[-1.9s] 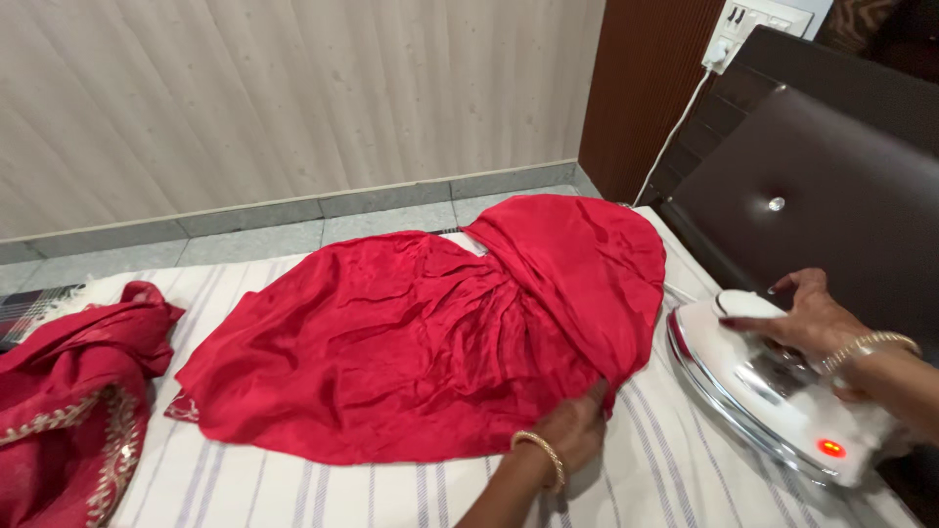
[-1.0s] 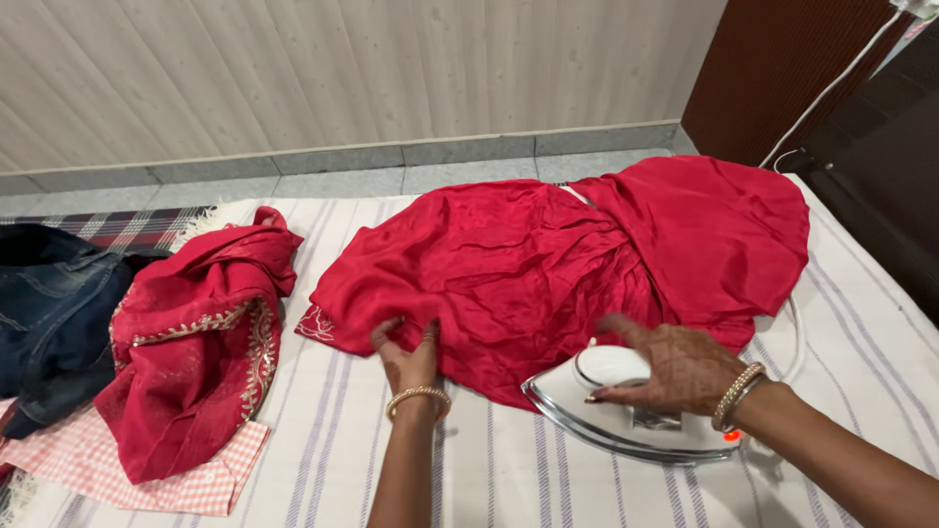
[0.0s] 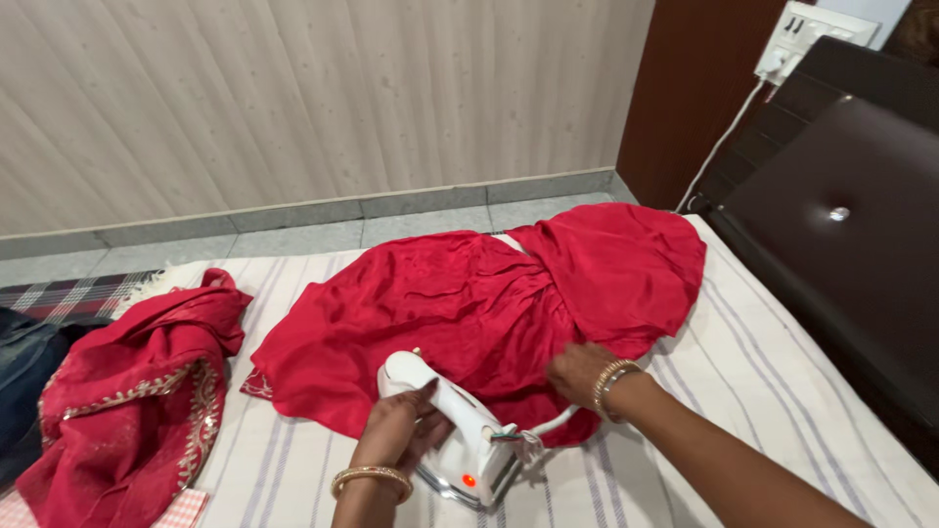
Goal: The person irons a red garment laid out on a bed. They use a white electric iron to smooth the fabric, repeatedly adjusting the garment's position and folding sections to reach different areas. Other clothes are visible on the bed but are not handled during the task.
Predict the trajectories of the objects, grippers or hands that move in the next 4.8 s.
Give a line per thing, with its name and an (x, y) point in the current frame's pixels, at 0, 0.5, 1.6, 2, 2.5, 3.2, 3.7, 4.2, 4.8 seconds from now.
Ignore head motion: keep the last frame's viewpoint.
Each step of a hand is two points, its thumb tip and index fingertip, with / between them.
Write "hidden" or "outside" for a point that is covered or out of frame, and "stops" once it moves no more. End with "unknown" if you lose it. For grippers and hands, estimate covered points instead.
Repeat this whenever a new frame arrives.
white electric iron: (448, 430) (462, 449) (540, 425) (518, 449) (586, 409) (565, 406) (581, 401) (485, 451) (529, 361)
left hand: (421, 387)/(442, 388) (471, 407)/(464, 438) (571, 376)/(524, 383) (558, 425)/(513, 412) (619, 377)/(566, 366) (584, 383)/(546, 375) (613, 365)/(568, 362) (496, 433)/(449, 420) (548, 315)/(510, 321)
right hand: (552, 380)/(560, 383) (666, 453)/(636, 424) (653, 388)/(637, 357) (650, 356)/(660, 354) (672, 337)/(673, 349) (657, 317)/(663, 279) (627, 299)/(632, 274) (536, 305)/(537, 297) (591, 279)/(596, 253)

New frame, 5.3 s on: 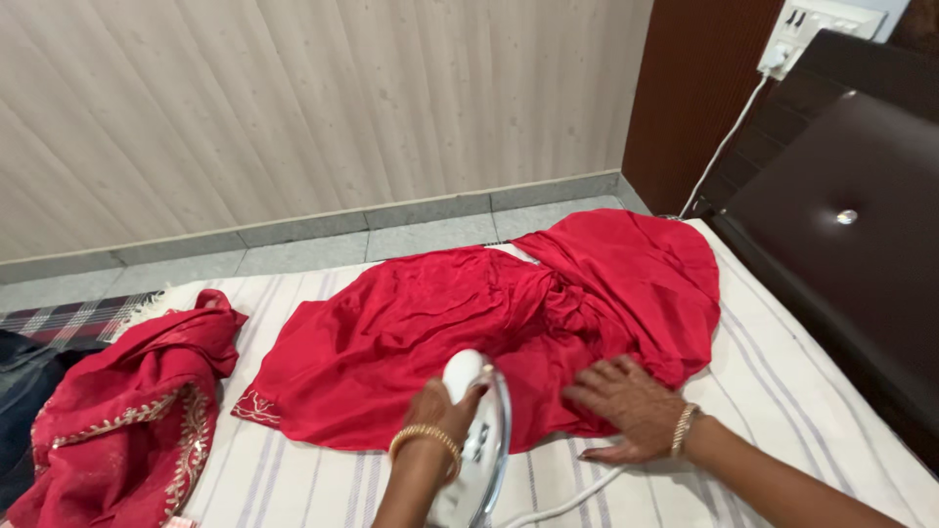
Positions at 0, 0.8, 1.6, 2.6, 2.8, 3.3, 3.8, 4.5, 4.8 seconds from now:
white electric iron: (474, 437) (459, 434) (482, 373) (551, 390) (565, 376) (525, 379) (428, 385) (531, 364) (452, 428)
red satin trousers: (491, 330) (494, 351) (506, 357) (492, 349) (493, 346) (490, 342) (490, 342) (489, 360) (495, 345)
left hand: (483, 385)/(449, 403) (480, 402)/(448, 403) (505, 335)/(474, 342) (593, 360)/(551, 352) (596, 334)/(545, 340) (557, 347)/(512, 348) (451, 345)/(408, 353) (569, 338)/(525, 336) (483, 401)/(437, 387)
right hand: (582, 441)/(566, 384) (552, 357)/(583, 349) (643, 382)/(617, 382) (641, 341)/(644, 362) (646, 342)/(659, 358) (642, 313)/(633, 309) (593, 372)/(581, 319) (616, 340)/(608, 303) (552, 357)/(539, 335)

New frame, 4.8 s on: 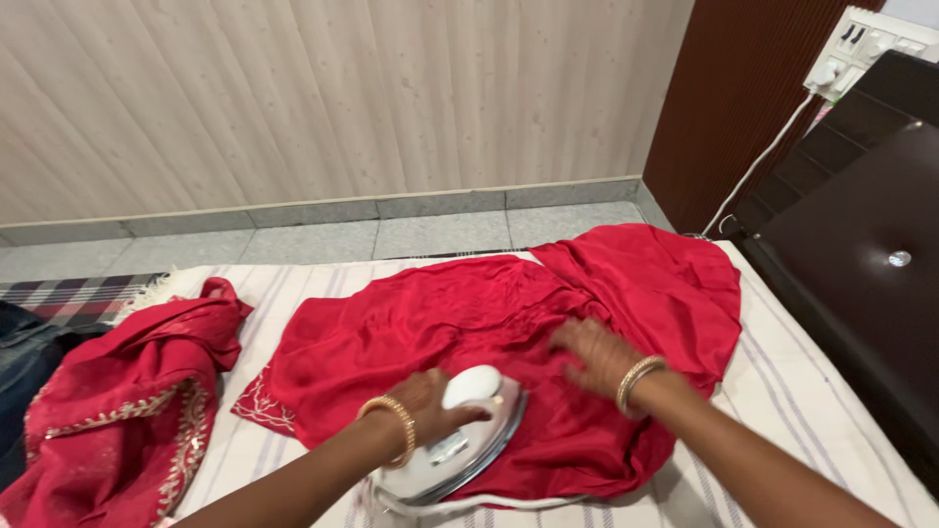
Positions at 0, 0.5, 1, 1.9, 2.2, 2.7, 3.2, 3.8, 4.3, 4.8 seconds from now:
white electric iron: (455, 437) (341, 434) (434, 341) (441, 333) (456, 332) (497, 345) (512, 349) (475, 302) (469, 338) (440, 350)
red satin trousers: (506, 352) (504, 356) (524, 365) stops
left hand: (490, 413)/(442, 391) (379, 388)/(346, 407) (454, 341)/(441, 315) (468, 330)/(437, 313) (485, 329)/(451, 299) (523, 345)/(499, 312) (548, 343)/(514, 329) (497, 290)/(465, 269) (496, 332)/(465, 319) (463, 345)/(437, 328)
right hand: (565, 370)/(553, 345) (556, 451)/(539, 439) (552, 410)/(574, 388) (638, 403)/(613, 397) (627, 390)/(598, 351) (629, 379)/(613, 325) (635, 373)/(621, 331) (642, 400)/(622, 337) (633, 395)/(626, 327) (547, 448)/(546, 428)

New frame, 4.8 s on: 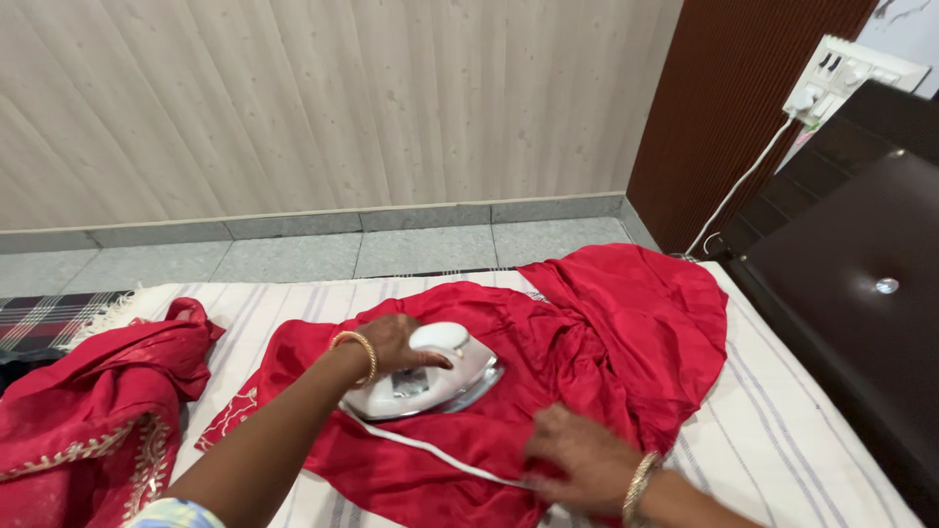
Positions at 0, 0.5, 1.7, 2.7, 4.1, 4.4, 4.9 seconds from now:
white electric iron: (425, 374) (455, 481) (794, 439) stops
red satin trousers: (506, 381) (506, 381) (489, 388) (526, 410) (526, 432) (528, 435) (536, 433)
left hand: (449, 368)/(422, 349) (480, 394)/(457, 422) (408, 485)/(423, 462) (407, 383)/(422, 359) (262, 459)/(268, 461) (227, 478)/(228, 457) outside/(187, 478)
right hand: (537, 475)/(535, 453) outside/(630, 500) (555, 392)/(549, 338) (500, 361)/(474, 309) (527, 339)/(535, 277) outside outside

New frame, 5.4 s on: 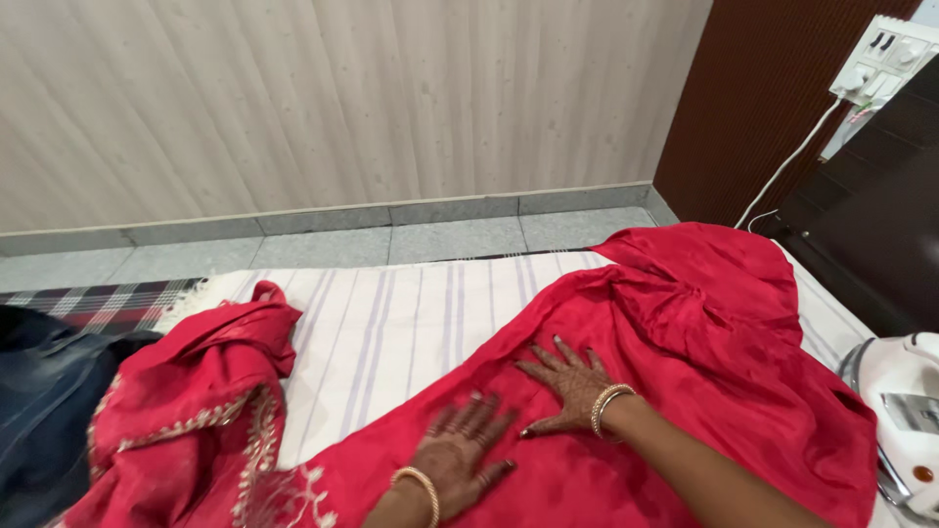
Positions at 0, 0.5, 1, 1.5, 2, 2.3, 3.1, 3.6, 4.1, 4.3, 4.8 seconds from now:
white electric iron: (899, 414) (899, 414) (916, 413) outside (520, 467) (482, 457) (548, 351) (475, 407) (462, 393) (497, 356) (556, 309)
red satin trousers: (624, 403) (624, 403) (624, 403) (590, 410) (619, 396) (619, 396) (619, 396) (604, 385) (599, 365) (615, 355) (646, 340)
left hand: (493, 456)/(498, 401) (533, 378)/(526, 337) (698, 338)/(698, 318) (495, 370)/(501, 361) (419, 402)/(418, 439) (491, 434)/(472, 427) (576, 315)/(533, 310) (495, 374)/(456, 358) (482, 358)/(439, 337) (526, 325)/(478, 307) (584, 276)/(539, 274)
right hand: (530, 432)/(523, 358) (578, 358)/(577, 321) (923, 371)/outside outside (511, 402)/(540, 369) (517, 402)/(516, 391) (640, 402)/(609, 330) (586, 300)/(582, 257) (589, 274)/(584, 270) (591, 273)/(589, 271) (606, 303)/(612, 271)

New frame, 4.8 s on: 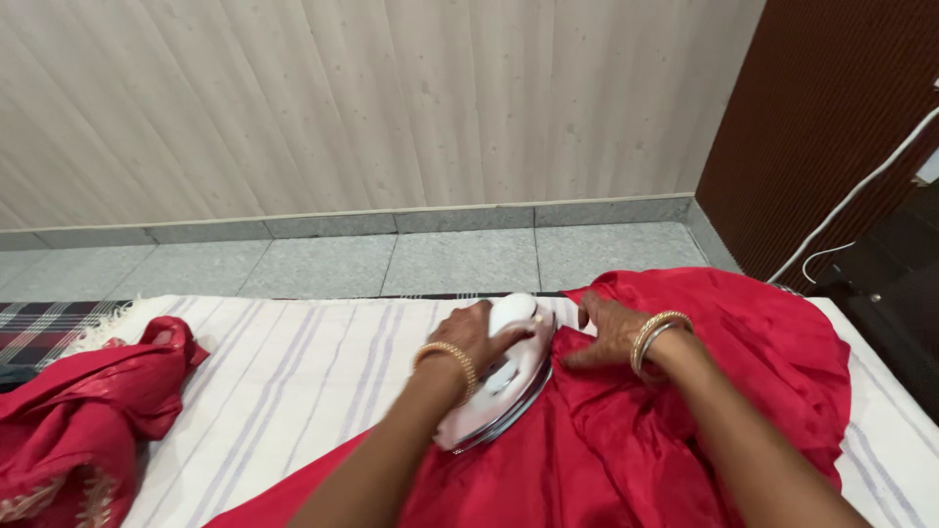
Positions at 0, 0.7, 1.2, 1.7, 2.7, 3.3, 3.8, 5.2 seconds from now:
white electric iron: (502, 370) (427, 483) (522, 396) (426, 518) (434, 435) (483, 386) (528, 354) outside
red satin trousers: (616, 418) (606, 430) (605, 440) (605, 440) (631, 398) (643, 389) (663, 394) (663, 394)
left hand: (535, 333)/(489, 321) (463, 454)/(429, 413) (561, 356)/(514, 344) (460, 491)/(418, 444) (443, 411)/(396, 398) (515, 352)/(470, 339) (568, 323)/(528, 312) (401, 527)/(363, 523)
right hand: (568, 365)/(587, 321) (634, 312)/(622, 305) (605, 347)/(616, 321) (621, 478)/(567, 430) (569, 317)/(569, 311) (610, 305)/(608, 297) (606, 351)/(602, 336) outside/(571, 520)

